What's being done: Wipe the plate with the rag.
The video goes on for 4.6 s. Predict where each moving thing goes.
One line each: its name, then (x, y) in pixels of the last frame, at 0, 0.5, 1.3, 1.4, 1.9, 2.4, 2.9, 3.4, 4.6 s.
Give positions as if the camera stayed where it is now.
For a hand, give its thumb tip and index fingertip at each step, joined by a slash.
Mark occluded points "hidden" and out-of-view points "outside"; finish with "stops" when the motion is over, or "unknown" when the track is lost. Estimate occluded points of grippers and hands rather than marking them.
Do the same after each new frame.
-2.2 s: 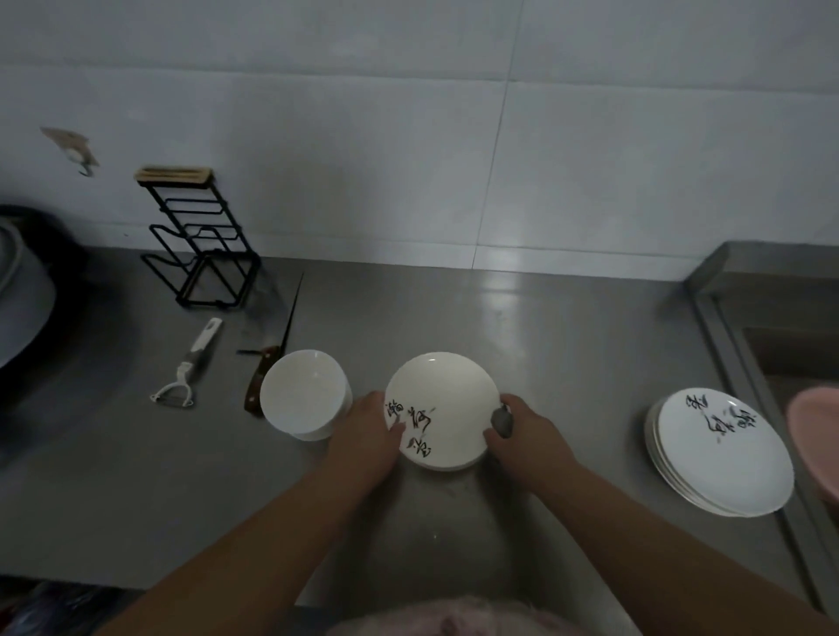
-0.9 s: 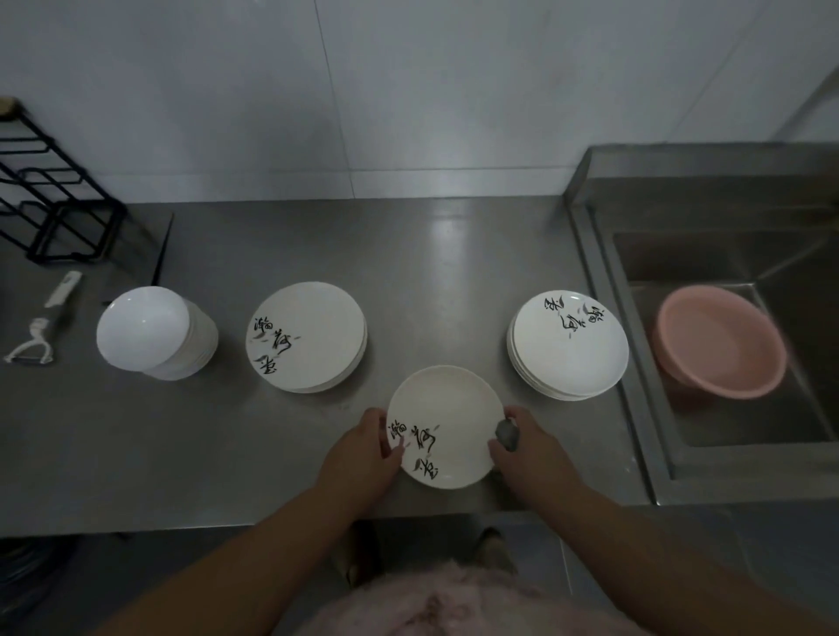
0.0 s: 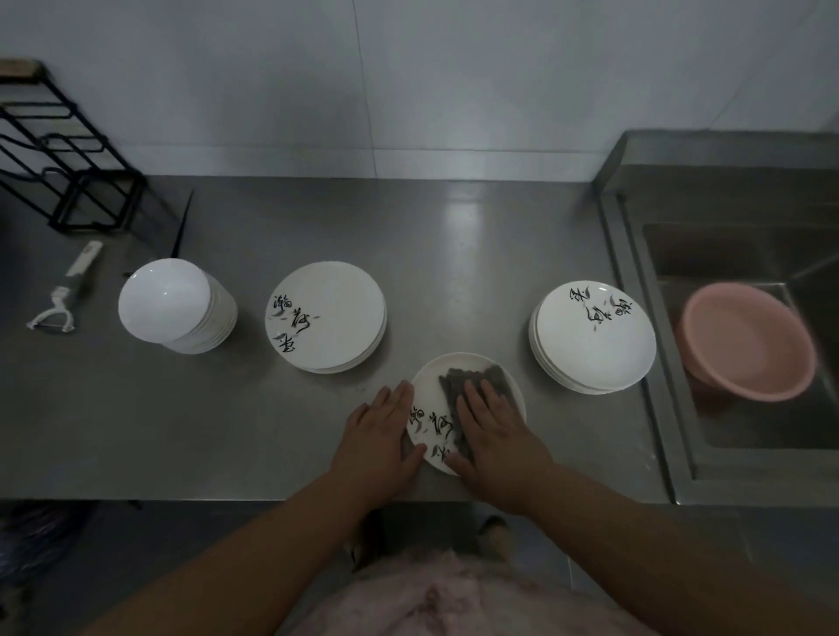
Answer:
white plate with black calligraphy: (465, 412) (467, 413) (464, 404) (461, 405) (463, 396) (460, 396) (466, 383) (459, 385) (463, 390)
gray rag: (475, 397) (469, 417) (488, 421) (486, 420) (494, 401) (496, 395) (499, 390) (494, 391) (482, 421)
left hand: (424, 441)/(407, 379) (423, 438)/(416, 385) (445, 455)/(409, 413) (446, 457)/(411, 414) (440, 451)/(422, 434) (449, 454)/(439, 431) (438, 437)/(431, 404) (431, 439)/(436, 426) (455, 450)/(437, 414)
right hand: (440, 450)/(460, 390) (463, 485)/(458, 421) (459, 487)/(475, 435) (473, 477)/(477, 425) (479, 442)/(485, 405) (483, 440)/(487, 400) (493, 432)/(494, 392) (483, 435)/(492, 398) (476, 471)/(478, 425)

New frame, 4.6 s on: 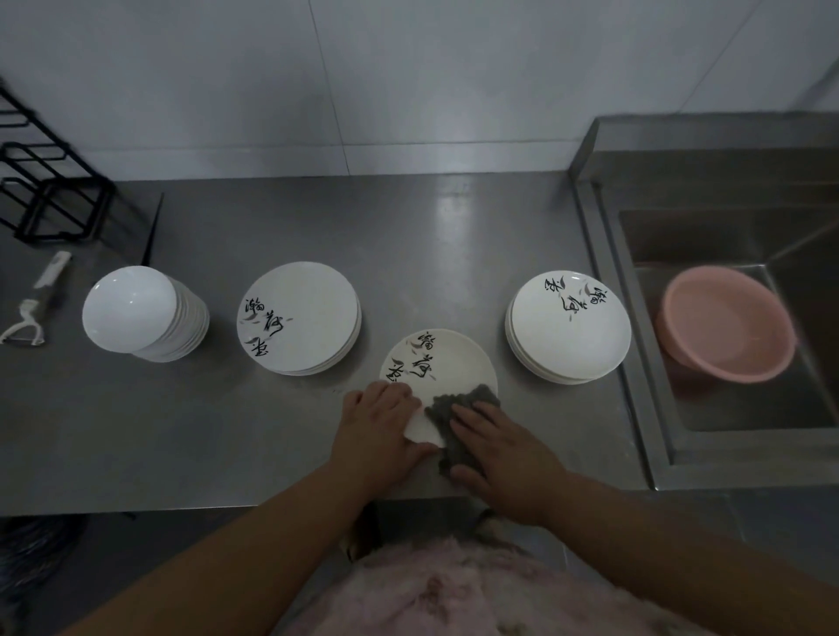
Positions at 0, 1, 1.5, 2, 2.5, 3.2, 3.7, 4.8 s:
white plate with black calligraphy: (439, 387) (442, 382) (443, 387) (456, 317) (438, 220) (455, 202) (453, 172) (484, 165)
gray rag: (459, 417) (449, 431) (488, 410) (508, 334) (563, 258) (470, 122) (504, 127) (590, 155)
left hand: (432, 447)/(414, 412) (420, 435)/(408, 404) (412, 397)/(390, 381) (414, 306)/(390, 318) (377, 226)/(378, 188) (417, 200)/(423, 158) (395, 162)/(403, 114) (431, 192)/(421, 129)
right hand: (452, 467)/(456, 421) (456, 437)/(447, 429) (487, 389)/(502, 394) (543, 278)/(525, 303) (546, 217)/(577, 175) (440, 186)/(482, 86) (452, 217)/(513, 110) (547, 191)/(611, 104)

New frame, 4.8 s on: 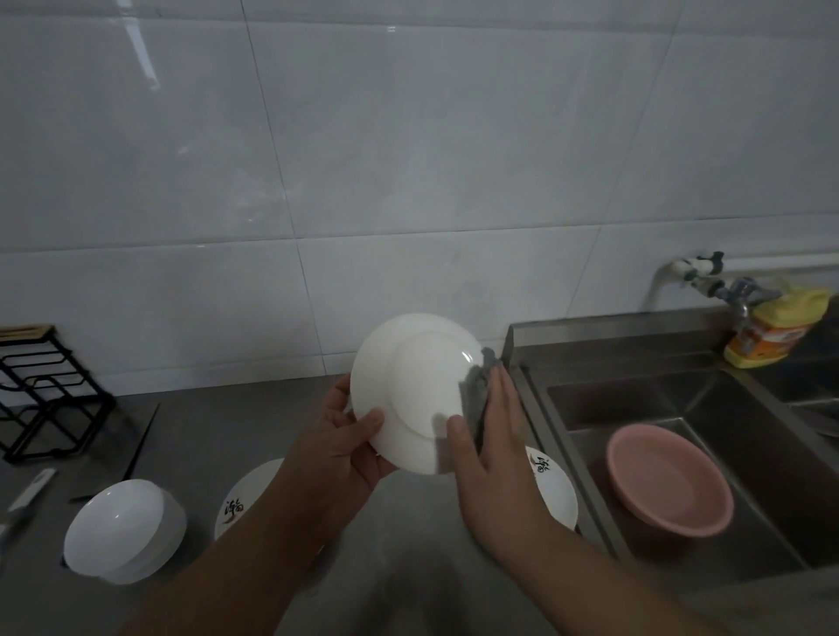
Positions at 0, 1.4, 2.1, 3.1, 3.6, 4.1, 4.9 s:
white plate with black calligraphy: (421, 393) (418, 395) (438, 385) (417, 384) (430, 497) (503, 504) (528, 501)
gray rag: (478, 391) (470, 383) (484, 351) (458, 375) (503, 540) (565, 547) (581, 489)
left hand: (388, 416)/(380, 371) (373, 398)/(380, 365) (382, 372)/(405, 359) (392, 405)/(389, 366) (383, 475)/(394, 458) (445, 476)/(456, 494) (489, 495)/(479, 478)
right hand: (454, 417)/(488, 358) (455, 427)/(484, 363) (503, 356)/(484, 331) (469, 388)/(478, 351) (500, 489)/(490, 531) (578, 499)/(562, 531) (580, 504)/(573, 491)

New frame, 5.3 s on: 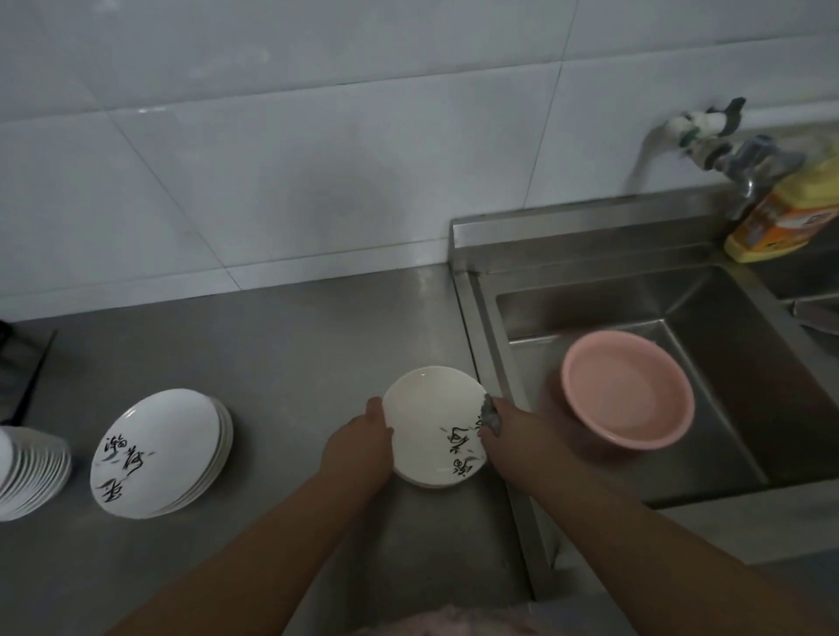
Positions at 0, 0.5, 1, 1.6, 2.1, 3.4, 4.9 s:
white plate with black calligraphy: (156, 452) (156, 452) (156, 452) (164, 450) (174, 447) (305, 544) (305, 544)
gray rag: (489, 414) (494, 407) (386, 417) (216, 447) (215, 446) (359, 560) (293, 549)
left hand: (388, 424)/(378, 406) (392, 426)/(376, 400) (278, 443)/(269, 414) (94, 484)/(79, 477) (101, 477)/(102, 456) (247, 578)/(237, 539) (259, 600)/(236, 534)
right hand: (486, 426)/(487, 413) (490, 407)/(502, 404) (367, 419)/(386, 393) (191, 455)/(226, 432) (205, 453)/(224, 440) (341, 566)/(363, 556) outside/(286, 551)

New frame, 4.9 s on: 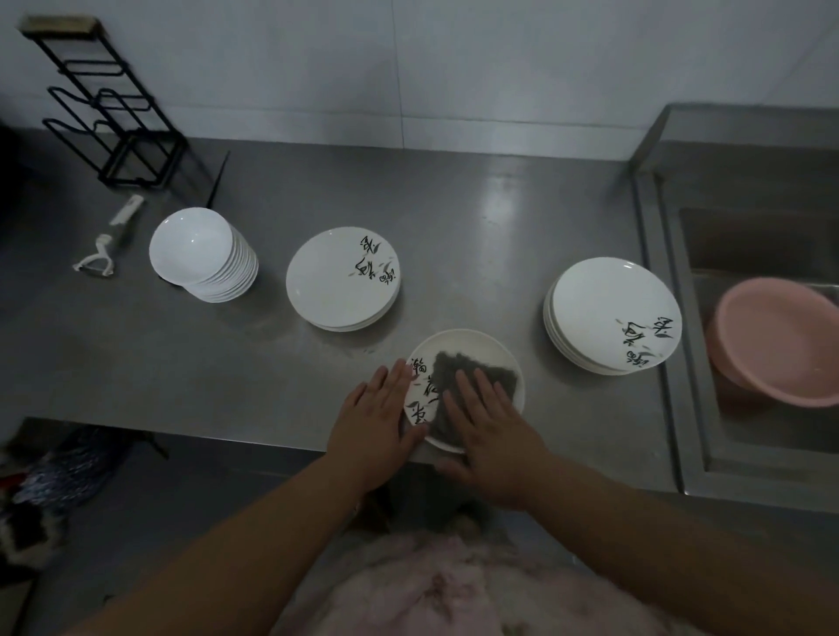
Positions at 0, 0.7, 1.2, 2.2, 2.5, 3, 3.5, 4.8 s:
white plate with black calligraphy: (463, 389) (467, 382) (461, 374) (452, 371) (449, 389) (451, 386) (450, 393) (450, 398)
gray rag: (465, 386) (497, 383) (498, 384) (498, 374) (489, 399) (490, 391) (495, 384) (489, 414)
left hand: (424, 420)/(406, 363) (435, 432)/(415, 389) (422, 423)/(415, 410) (430, 426)/(433, 411) (447, 450)/(439, 403) (433, 441)/(429, 406) (433, 442)/(428, 399) (427, 454)/(420, 429)
right hand: (434, 454)/(448, 390) (481, 429)/(493, 391) (482, 422)/(492, 378) (481, 401)/(494, 373) (484, 425)/(488, 412) (484, 420)/(486, 385) (486, 420)/(492, 393) (474, 458)/(484, 415)

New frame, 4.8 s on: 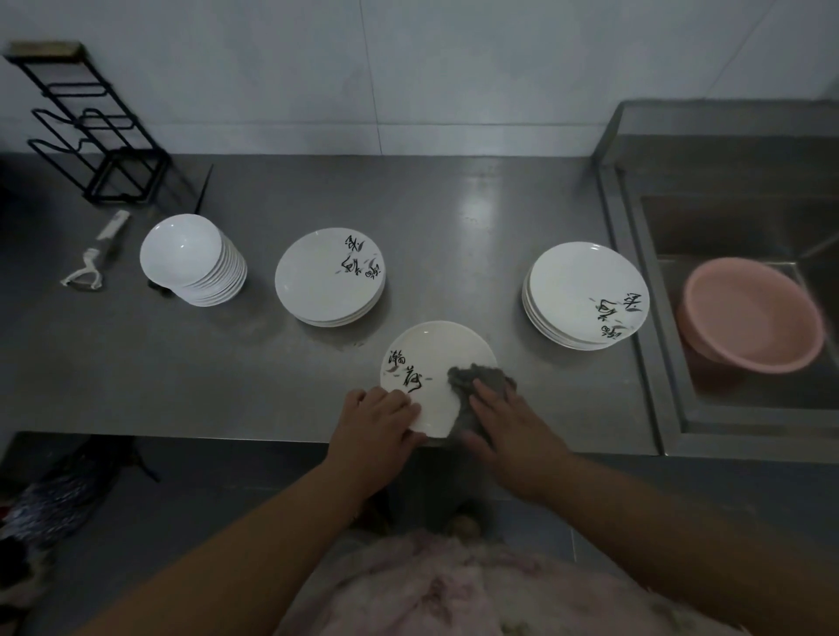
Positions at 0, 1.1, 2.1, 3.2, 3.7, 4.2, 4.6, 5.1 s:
white plate with black calligraphy: (439, 379) (442, 372) (445, 256) (339, 127) (320, 114) (340, 102) (337, 75) (357, 85)
gray rag: (477, 392) (498, 408) (495, 292) (373, 46) (339, 33) outside outside (415, 22)
left hand: (421, 436)/(413, 414) (419, 425)/(414, 395) (408, 270)/(385, 268) (298, 123)/(312, 74) (288, 96)/(301, 61) (267, 83)/(308, 50) (279, 74)/(290, 23) (290, 42)/(329, 25)
right hand: (465, 431)/(473, 397) (510, 395)/(514, 404) (524, 235)/(502, 268) (316, 109)/(402, 22) (299, 132)/(351, 15) outside outside outside

